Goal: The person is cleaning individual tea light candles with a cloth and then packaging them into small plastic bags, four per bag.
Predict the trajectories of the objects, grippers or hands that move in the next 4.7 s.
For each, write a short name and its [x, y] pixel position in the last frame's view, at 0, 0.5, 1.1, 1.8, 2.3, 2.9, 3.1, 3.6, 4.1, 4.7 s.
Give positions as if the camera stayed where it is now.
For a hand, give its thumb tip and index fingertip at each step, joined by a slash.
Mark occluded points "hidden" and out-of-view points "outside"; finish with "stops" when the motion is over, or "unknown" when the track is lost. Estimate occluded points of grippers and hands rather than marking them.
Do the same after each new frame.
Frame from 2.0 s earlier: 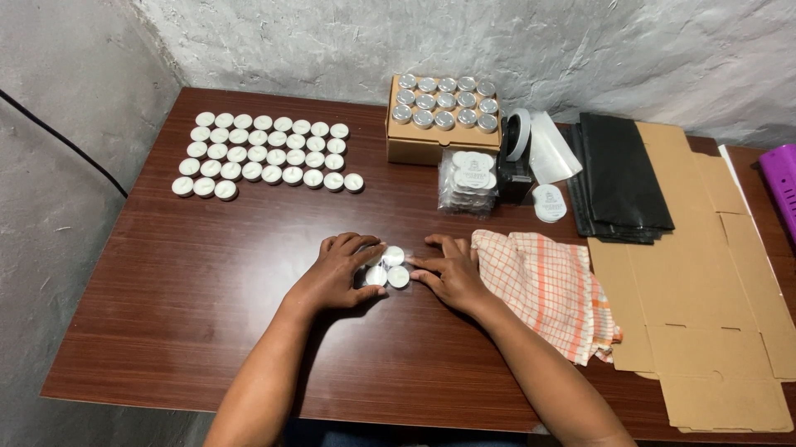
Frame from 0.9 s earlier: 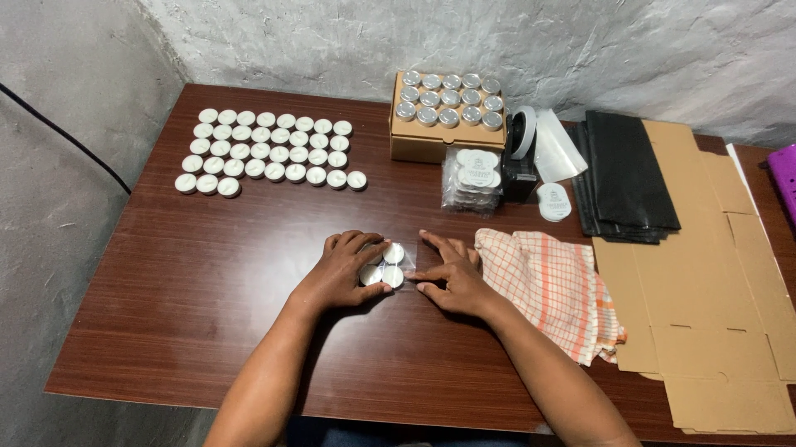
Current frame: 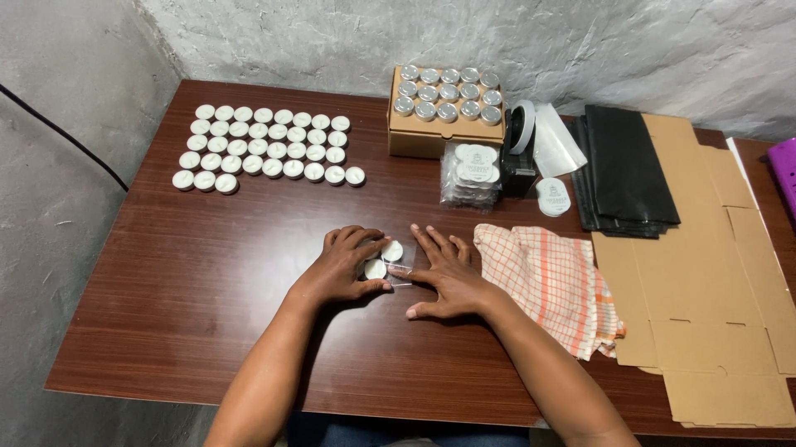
clear plastic bag of four tea lights: [382, 263] [380, 263] [383, 263] [379, 263] [380, 259] [395, 272] [398, 274] [410, 282] [423, 291] [424, 291]
white printed paper label: [552, 195] [552, 195] [552, 195] [552, 195] [552, 195] [552, 195] [552, 195] [550, 196] [553, 193] [568, 184]
orange and white checked cloth: [550, 286] [550, 286] [550, 286] [550, 286] [550, 286] [577, 294] [589, 301] [576, 285] stops
left hand: [394, 289]/[390, 243] [394, 291]/[389, 244] [394, 289]/[391, 244] [392, 291]/[391, 243] [391, 283]/[388, 241] [395, 282]/[389, 244] [400, 285]/[395, 245] [412, 302]/[412, 257] [418, 330]/[430, 267] [404, 255]/[410, 238]
right hand: [405, 323]/[401, 283] [403, 306]/[400, 260] [395, 312]/[390, 260] [400, 322]/[384, 274] [414, 307]/[413, 268] [503, 257]/[501, 256] [534, 258]/[531, 250] [556, 202]/[565, 200] [547, 195]/[562, 210] [572, 184]/[594, 161]

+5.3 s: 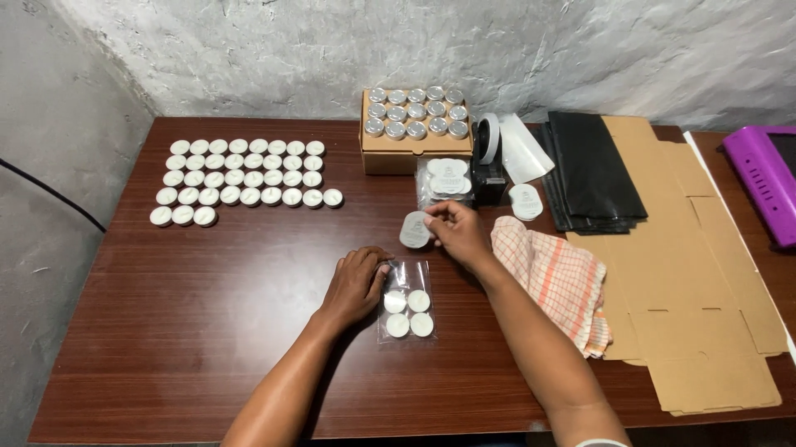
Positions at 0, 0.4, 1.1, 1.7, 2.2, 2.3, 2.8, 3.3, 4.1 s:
white printed paper label: [415, 230] [406, 252] [405, 285] [406, 305] [405, 312] stops
left hand: [387, 267]/[390, 261] [388, 266]/[390, 257] [392, 287]/[390, 252] [388, 294]/[391, 254] [387, 298]/[391, 257] [388, 298]/[391, 257] [388, 299]/[391, 257] [384, 299]/[389, 256] [382, 287]/[373, 293]
right hand: [426, 221]/[427, 208] [418, 241]/[413, 231] [417, 261]/[408, 262] [404, 271]/[409, 282] [401, 275]/[405, 288] [402, 276]/[407, 289] [400, 278]/[406, 287] [406, 271]/[408, 270] [428, 286]/[427, 286]

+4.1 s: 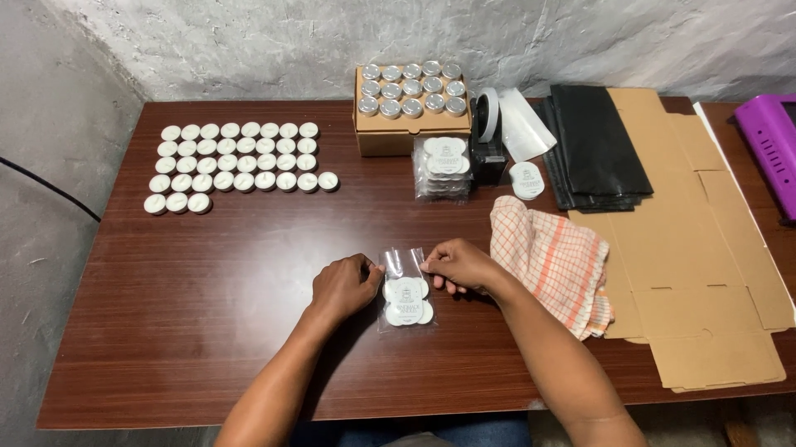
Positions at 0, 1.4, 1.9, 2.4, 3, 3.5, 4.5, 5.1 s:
clear plastic bag of four tea lights: [407, 293] [404, 248] [403, 246] [409, 269] [403, 265] stops
left hand: [380, 271]/[371, 278] [373, 231]/[374, 228] [374, 234]/[368, 211] [377, 275]/[382, 245] [380, 288]/[385, 264] [385, 276]/[386, 258] [389, 272]/[392, 268] [392, 273]/[392, 268]
right hand: [427, 269]/[426, 269] [432, 227]/[428, 222] [431, 233]/[429, 231] [437, 268]/[436, 269] [434, 271]/[434, 277] [430, 262]/[431, 273] [495, 197]/[488, 190] [494, 150]/[495, 153]

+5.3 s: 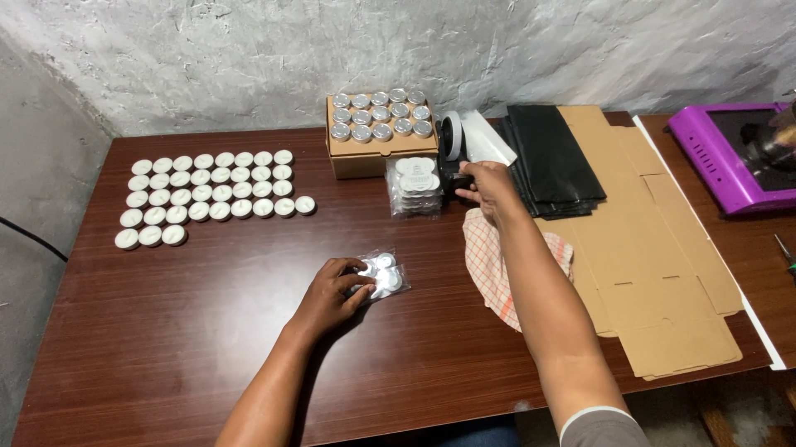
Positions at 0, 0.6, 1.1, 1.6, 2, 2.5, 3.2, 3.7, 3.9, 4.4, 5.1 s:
clear plastic bag of four tea lights: [378, 277] [379, 276] [380, 278] [378, 276] [373, 276] [373, 276] [375, 280] [375, 274] [377, 277] [377, 277] [369, 247]
white printed paper label: hidden hidden hidden hidden hidden hidden hidden hidden [378, 276] [378, 276] [369, 246]
small piece of clear tape: hidden [461, 176] [464, 177] [394, 258] [375, 271] hidden hidden hidden hidden hidden hidden
left hand: [371, 287]/[371, 282] [371, 286]/[371, 282] [371, 287]/[371, 282] [370, 286]/[371, 283] [369, 286]/[370, 282] [369, 286]/[371, 283] [363, 304]/[371, 283] [361, 283]/[362, 268] [364, 278]/[362, 264] [363, 272]/[359, 261] [351, 243]/[347, 235]
right hand: [458, 166]/[462, 170] [459, 176]/[463, 179] [464, 184]/[464, 183] [398, 261]/[396, 257] [376, 273]/[374, 267] [375, 269]/[371, 241] [390, 296]/[382, 276] [400, 277]/[392, 266] [398, 276]/[393, 264] [398, 274]/[394, 267] [485, 242]/[493, 232]

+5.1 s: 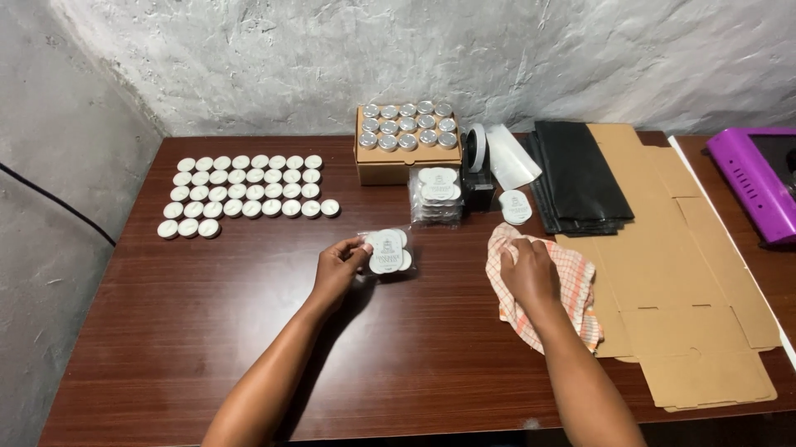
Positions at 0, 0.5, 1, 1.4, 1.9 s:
clear plastic bag of four tea lights: [388, 252] [381, 216] [387, 205] stops
white printed paper label: [388, 251] [380, 214] [387, 203] stops
left hand: [371, 247]/[369, 239] [367, 210]/[364, 207] [371, 196]/[364, 195] [374, 198]/[363, 198] [304, 234]/[302, 233]
right hand: [504, 256]/[514, 246] [482, 272]/[482, 259] [478, 273]/[480, 258] [480, 273]/[481, 258] [486, 272]/[483, 255]

